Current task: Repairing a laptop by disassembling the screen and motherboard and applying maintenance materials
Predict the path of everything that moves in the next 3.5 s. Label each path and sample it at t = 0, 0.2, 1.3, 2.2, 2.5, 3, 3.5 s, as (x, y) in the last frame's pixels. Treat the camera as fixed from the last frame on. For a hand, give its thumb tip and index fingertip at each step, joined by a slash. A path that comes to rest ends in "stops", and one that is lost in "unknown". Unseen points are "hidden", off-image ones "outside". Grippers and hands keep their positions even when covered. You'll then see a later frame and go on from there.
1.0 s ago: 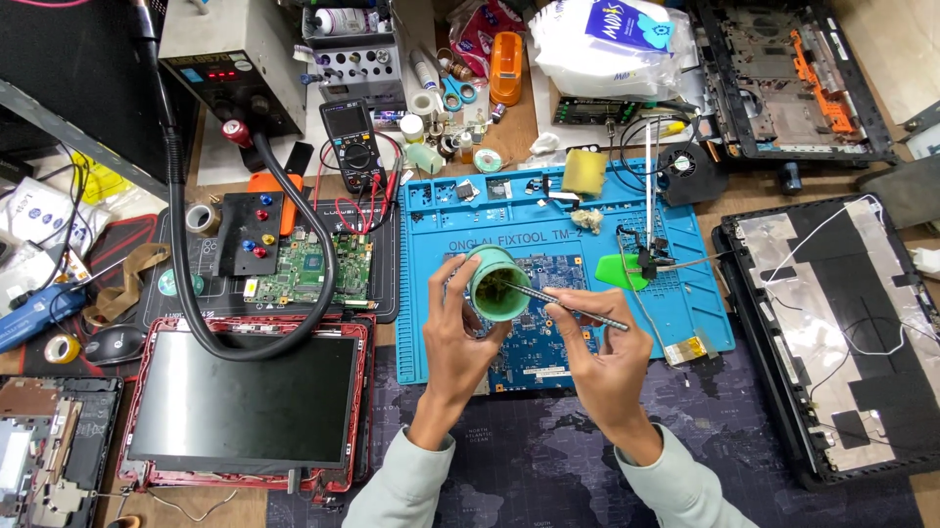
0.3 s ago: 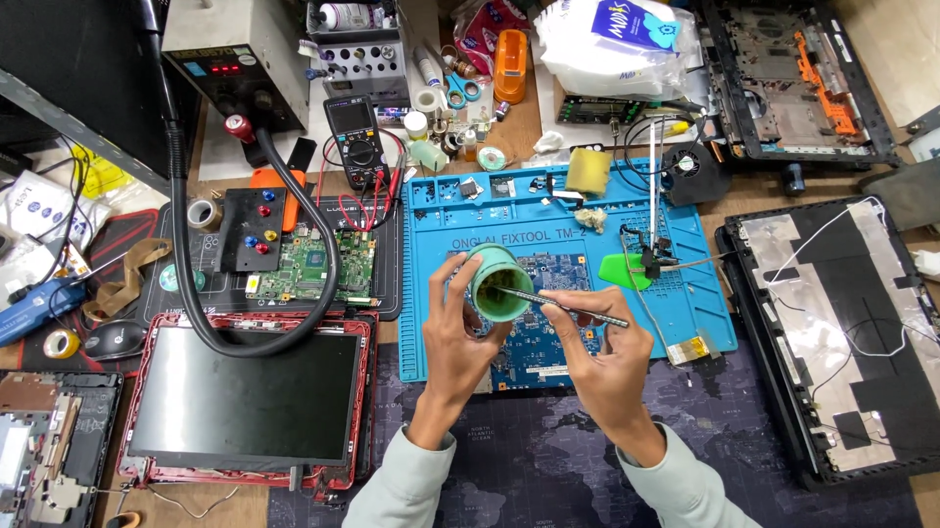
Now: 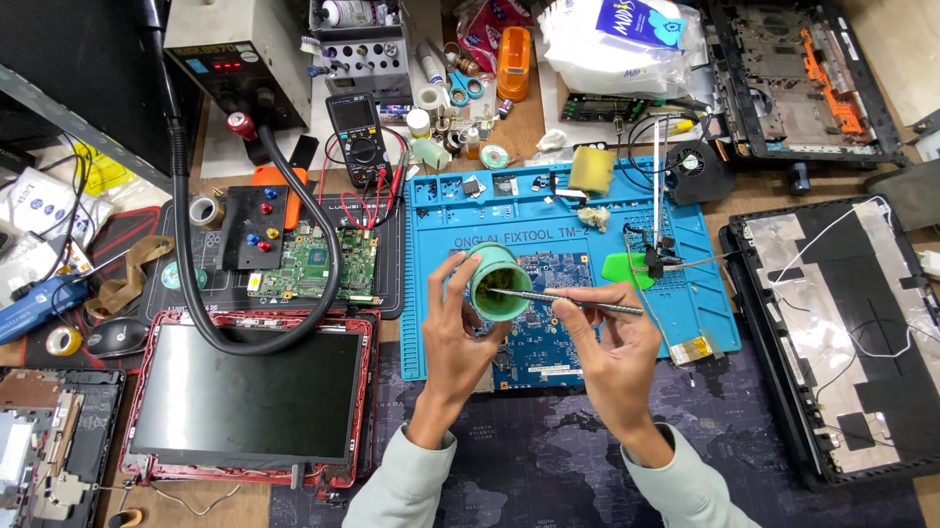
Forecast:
green flux paste jar: (499, 286) (498, 286) (521, 292) (511, 293) (510, 292) (515, 284) (523, 177)
metal tweezers: (568, 301) (570, 296) (569, 332) (552, 340) (560, 339) (596, 294) (630, 233)
left hand: (508, 311)/(480, 262) (509, 315)/(478, 263) (534, 318)/(504, 266) (522, 317)/(493, 267) (520, 316)/(491, 266) (521, 311)/(494, 255) (535, 209)/(508, 156)
right hand: (560, 306)/(568, 296) (576, 299)/(578, 294) (547, 338)/(558, 329) (531, 340)/(537, 335) (535, 339)/(546, 332) (606, 292)/(607, 290) (641, 236)/(642, 237)

